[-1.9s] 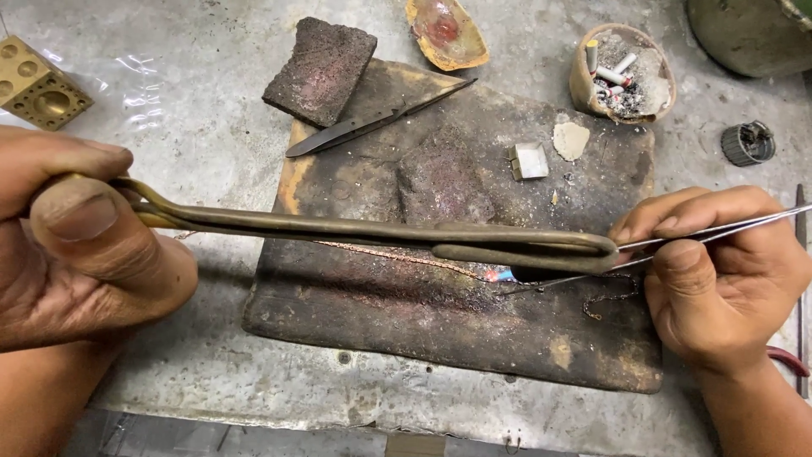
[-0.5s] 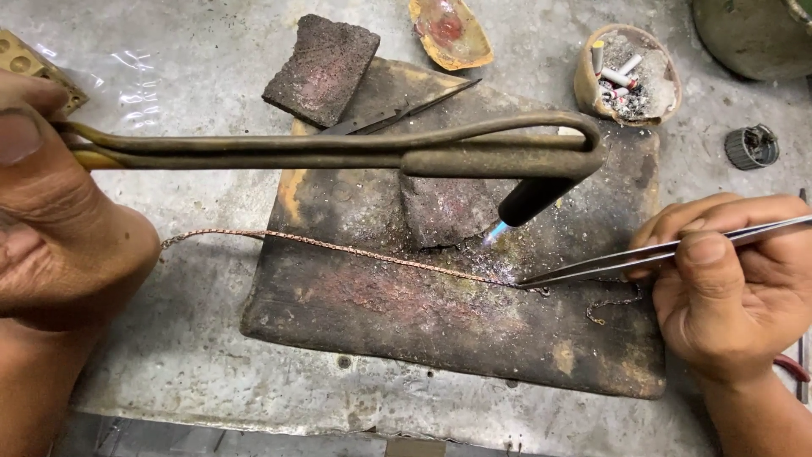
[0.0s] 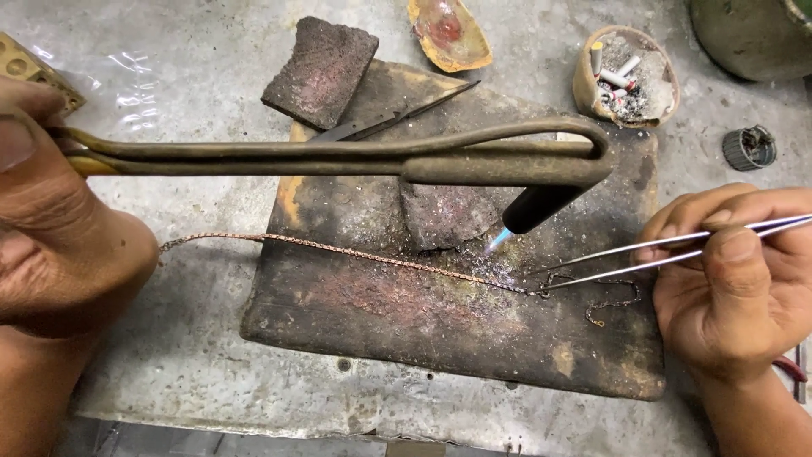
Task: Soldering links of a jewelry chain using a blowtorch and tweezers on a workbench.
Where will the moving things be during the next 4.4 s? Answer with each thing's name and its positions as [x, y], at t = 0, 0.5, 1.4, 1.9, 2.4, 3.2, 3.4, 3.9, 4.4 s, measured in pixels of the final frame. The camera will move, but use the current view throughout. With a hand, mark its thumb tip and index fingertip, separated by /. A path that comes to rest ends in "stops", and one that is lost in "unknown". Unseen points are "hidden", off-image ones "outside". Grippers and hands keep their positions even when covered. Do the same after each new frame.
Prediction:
brass blowtorch: hidden hidden [277, 157] [288, 166] [290, 166] [290, 167] [291, 168] [290, 163] [286, 157]
long silver tweezers: [672, 249] [652, 160] [624, 180] [627, 184] [629, 181] stops
right hand: [732, 235]/[727, 222] [693, 154]/[687, 141] [645, 181]/[651, 165] [648, 180]/[653, 167] [659, 177]/[662, 163] stops

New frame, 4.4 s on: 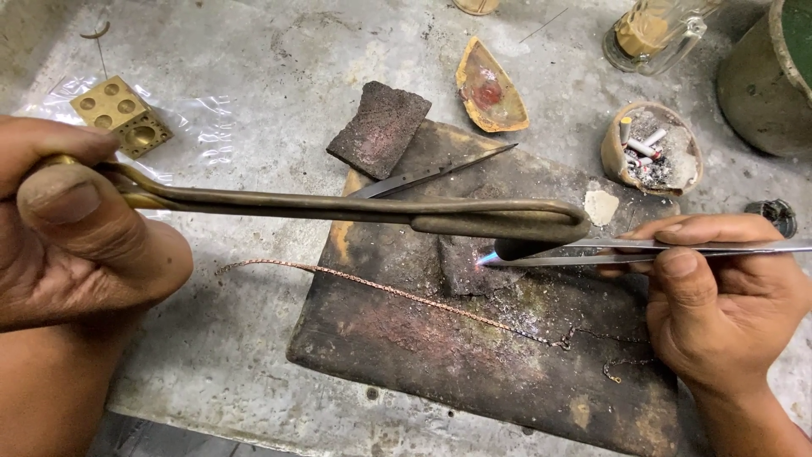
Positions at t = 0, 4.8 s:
brass blowtorch: [349, 209] [383, 257]
long silver tweezers: [653, 251] [709, 267]
left hand: [61, 167]/[104, 147] [133, 235]/[171, 193]
right hand: [674, 251]/[676, 238] [734, 253]/[717, 249]

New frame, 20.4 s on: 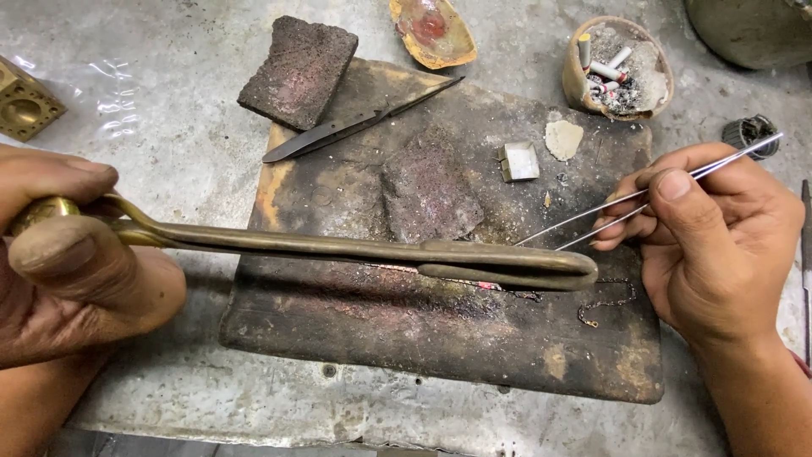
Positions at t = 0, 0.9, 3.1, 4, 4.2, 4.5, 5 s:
brass blowtorch: [353, 250] [353, 249] hidden [307, 117] [308, 121] stops
long silver tweezers: [647, 199] [647, 199] [645, 205] [692, 256] [681, 258] [668, 256] [667, 254]
right hand: [665, 174]/[646, 187] [664, 175]/[648, 188] [669, 181]/[649, 197] [696, 265]/[710, 238] [688, 259]/[704, 242] [695, 255]/[704, 241] [707, 239]/[710, 237]

